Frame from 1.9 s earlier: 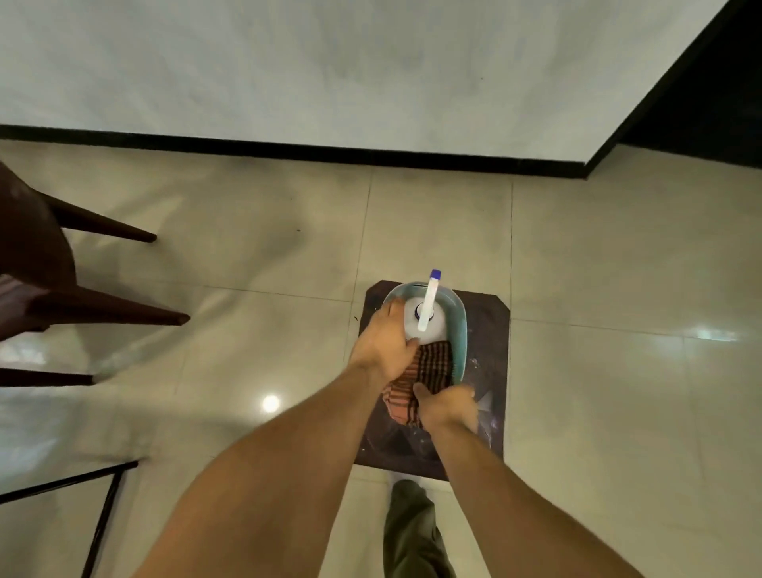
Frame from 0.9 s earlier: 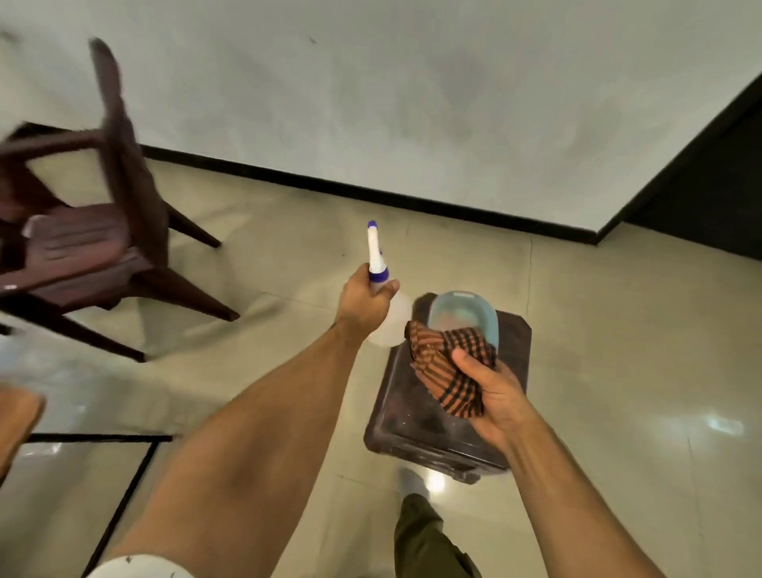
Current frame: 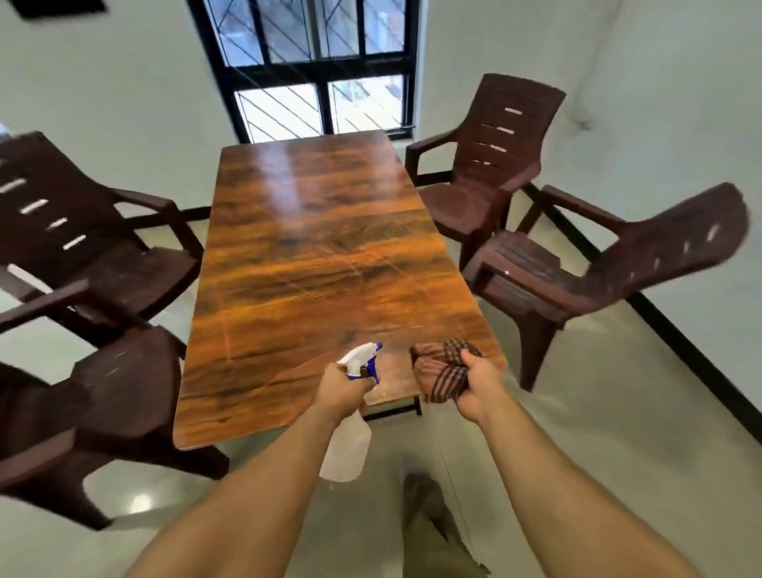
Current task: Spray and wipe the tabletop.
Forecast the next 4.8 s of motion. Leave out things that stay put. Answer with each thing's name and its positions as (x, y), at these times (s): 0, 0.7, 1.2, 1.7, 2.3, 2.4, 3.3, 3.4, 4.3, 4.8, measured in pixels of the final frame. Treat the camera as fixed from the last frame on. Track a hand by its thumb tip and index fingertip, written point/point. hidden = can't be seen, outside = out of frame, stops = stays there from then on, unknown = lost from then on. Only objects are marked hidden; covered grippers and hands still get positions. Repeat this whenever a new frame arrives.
white spray bottle with blue nozzle: (351, 423) (382, 294) (371, 288) (368, 294) (372, 323) (373, 331) (354, 383) (343, 389) (307, 394) (317, 366)
orange and black checked cloth: (442, 369) (445, 276) (425, 260) (442, 260) (439, 287) (422, 323) (429, 340) (411, 363) (425, 338) (415, 309)
left hand: (365, 391)/(372, 372) (401, 281)/(393, 282) (392, 271)/(384, 274) (390, 276)/(384, 277) (394, 304)/(386, 309) (394, 309)/(384, 317) (391, 367)/(376, 373) (380, 372)/(365, 381) (341, 370)/(324, 385) (346, 330)/(333, 340)
right hand: (457, 352)/(444, 354) (435, 279)/(446, 266) (428, 270)/(420, 257) (436, 269)/(438, 259) (423, 309)/(424, 292) (421, 348)/(408, 330) (412, 364)/(413, 344) (407, 395)/(396, 373) (389, 350)/(406, 331) (400, 321)/(412, 304)

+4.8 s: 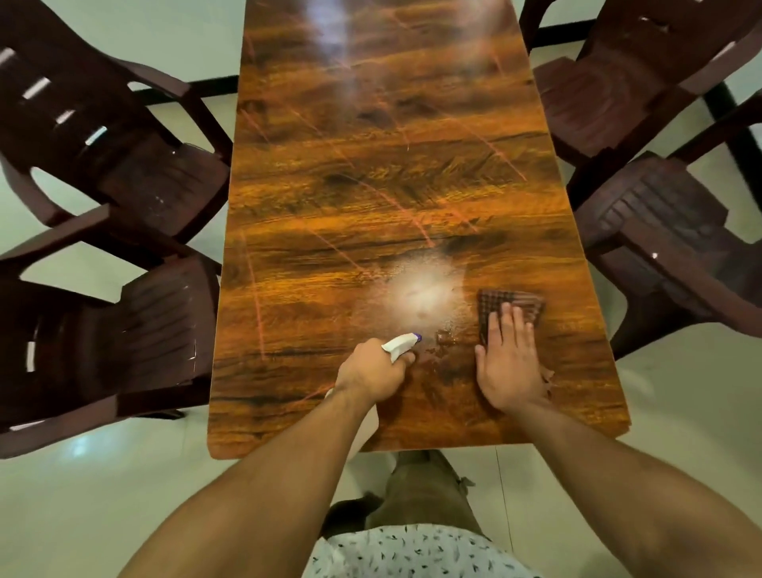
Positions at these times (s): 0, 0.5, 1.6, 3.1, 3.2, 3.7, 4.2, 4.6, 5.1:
white spray bottle with blue nozzle: (369, 393) (350, 384) (254, 452) (164, 452) (163, 445) (209, 389) (202, 321) (205, 306) (219, 309)
orange and black checked cloth: (511, 324) (427, 373) (372, 403) (210, 401) (230, 439) (342, 355) (314, 336) (249, 352) (269, 341)
left hand: (411, 353)/(392, 356) (393, 358)/(372, 351) (298, 446)/(288, 434) (189, 426)/(187, 431) (186, 419)/(185, 424) (236, 365)/(232, 363) (238, 310)/(234, 301) (230, 300)/(226, 305) (259, 304)/(256, 302)
right hand: (486, 341)/(507, 312) (434, 407)/(414, 378) (374, 437)/(369, 401) (202, 451)/(199, 421) (209, 479)/(192, 457) (298, 368)/(324, 338) (288, 329)/(319, 315) (228, 361)/(247, 332) (248, 351)/(277, 328)

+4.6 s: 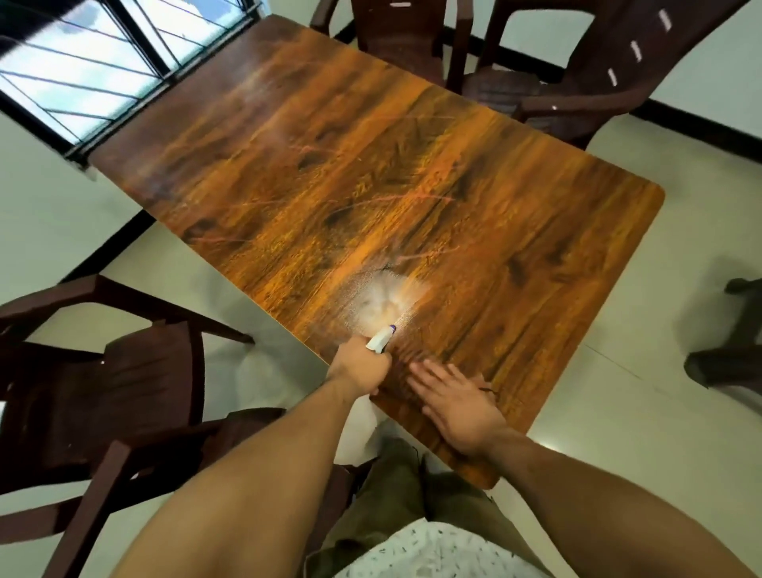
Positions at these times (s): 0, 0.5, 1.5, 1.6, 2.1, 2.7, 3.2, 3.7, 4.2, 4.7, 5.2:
white spray bottle with blue nozzle: (362, 384) (381, 370) (304, 287) (295, 289) (278, 291) (267, 291) (286, 235) (297, 205) (349, 186) (377, 172) (397, 146)
orange and black checked cloth: (431, 381) (441, 352) (426, 291) (371, 294) (382, 309) (399, 321) (415, 267) (429, 259) (415, 178) (470, 162) (494, 121)
left hand: (378, 358)/(377, 366) (414, 328)/(402, 335) (348, 276)/(339, 280) (341, 278)/(333, 283) (322, 271)/(313, 279) (312, 266)/(303, 274) (334, 219)/(325, 225) (347, 187)/(339, 190) (396, 165)/(387, 176) (425, 147)/(413, 156) (439, 119)/(429, 130)
right hand: (425, 405)/(410, 372) (436, 376)/(434, 339) (393, 280)/(422, 272) (340, 297)/(359, 278) (339, 312)/(357, 290) (358, 307)/(392, 298) (399, 248)/(430, 259) (413, 248)/(444, 253) (393, 182)/(413, 173) (457, 163)/(480, 155) (482, 118)/(502, 107)

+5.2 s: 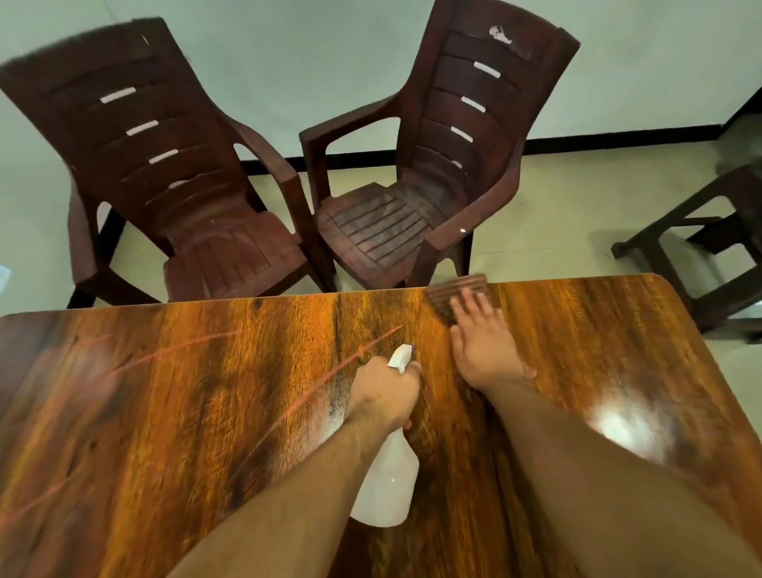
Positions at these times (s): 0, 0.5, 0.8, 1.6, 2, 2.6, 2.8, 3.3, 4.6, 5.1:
white spray bottle with blue nozzle: (388, 443) (369, 442) (341, 492) outside outside outside outside outside outside outside
orange and black checked cloth: (467, 312) (386, 323) (415, 351) outside outside outside outside outside outside outside
left hand: (413, 363)/(410, 386) (392, 356)/(383, 372) (382, 394)/(372, 420) outside outside outside outside outside outside outside
right hand: (453, 319)/(459, 288) (400, 322)/(395, 287) (407, 365)/(400, 331) outside outside outside outside outside outside outside

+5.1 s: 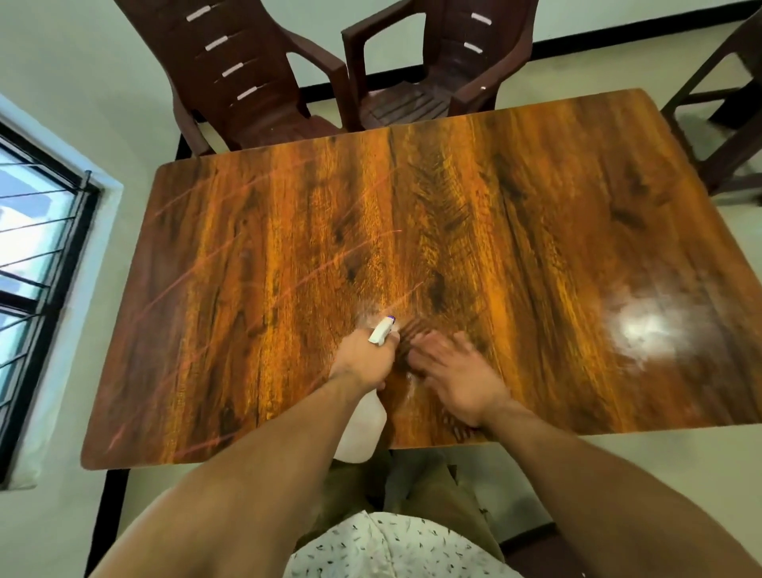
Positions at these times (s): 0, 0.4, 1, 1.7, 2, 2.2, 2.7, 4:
white spray bottle with blue nozzle: (367, 399) (344, 359) (328, 302) (317, 262) (322, 245) (331, 227) (335, 220) (289, 268)
orange and black checked cloth: (436, 358) (462, 293) (399, 253) (419, 198) (419, 187) (430, 175) (404, 188) (383, 190)
left hand: (389, 330)/(386, 349) (381, 304)/(375, 316) (364, 249)/(356, 267) (351, 215)/(346, 228) (354, 195)/(349, 213) (361, 176)/(354, 195) (362, 169)/(359, 189) (316, 220)/(310, 239)
right hand: (436, 361)/(430, 330) (450, 308)/(462, 284) (411, 256)/(413, 231) (403, 210)/(410, 191) (404, 198)/(411, 183) (414, 188)/(424, 172) (389, 171)/(385, 157) (353, 209)/(356, 191)

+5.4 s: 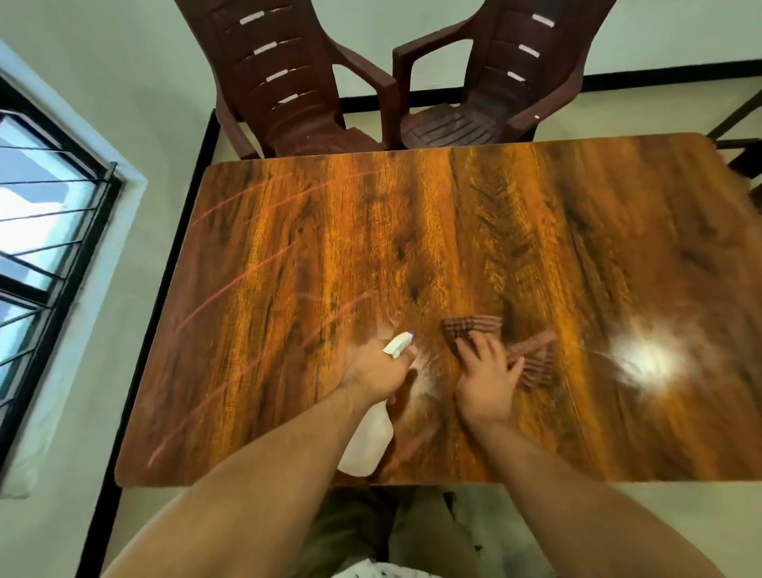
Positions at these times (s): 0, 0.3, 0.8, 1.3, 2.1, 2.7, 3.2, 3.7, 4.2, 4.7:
white spray bottle with blue nozzle: (373, 412) (386, 458) (383, 511) (344, 459) (223, 453) (182, 445) (215, 398) (209, 344) (216, 293) (285, 244)
orange and black checked cloth: (491, 343) (545, 390) (616, 408) (440, 386) (321, 470) (378, 439) (364, 408) (299, 401) (310, 389) (348, 307)
left hand: (413, 349)/(405, 371) (424, 386)/(415, 399) (427, 435)/(418, 454) (394, 395)/(387, 408) (289, 447)/(285, 440) (246, 417)/(231, 427) (273, 371)/(262, 378) (254, 323)/(253, 322) (261, 279)/(262, 282) (335, 246)/(328, 250)
right hand: (457, 379)/(446, 354) (518, 407)/(512, 389) (591, 420)/(594, 401) (434, 401)/(425, 376) (266, 473)/(277, 438) (354, 424)/(379, 403) (326, 383)/(345, 360) (285, 377)/(314, 366) (308, 358)/(337, 363) (334, 299)/(355, 288)

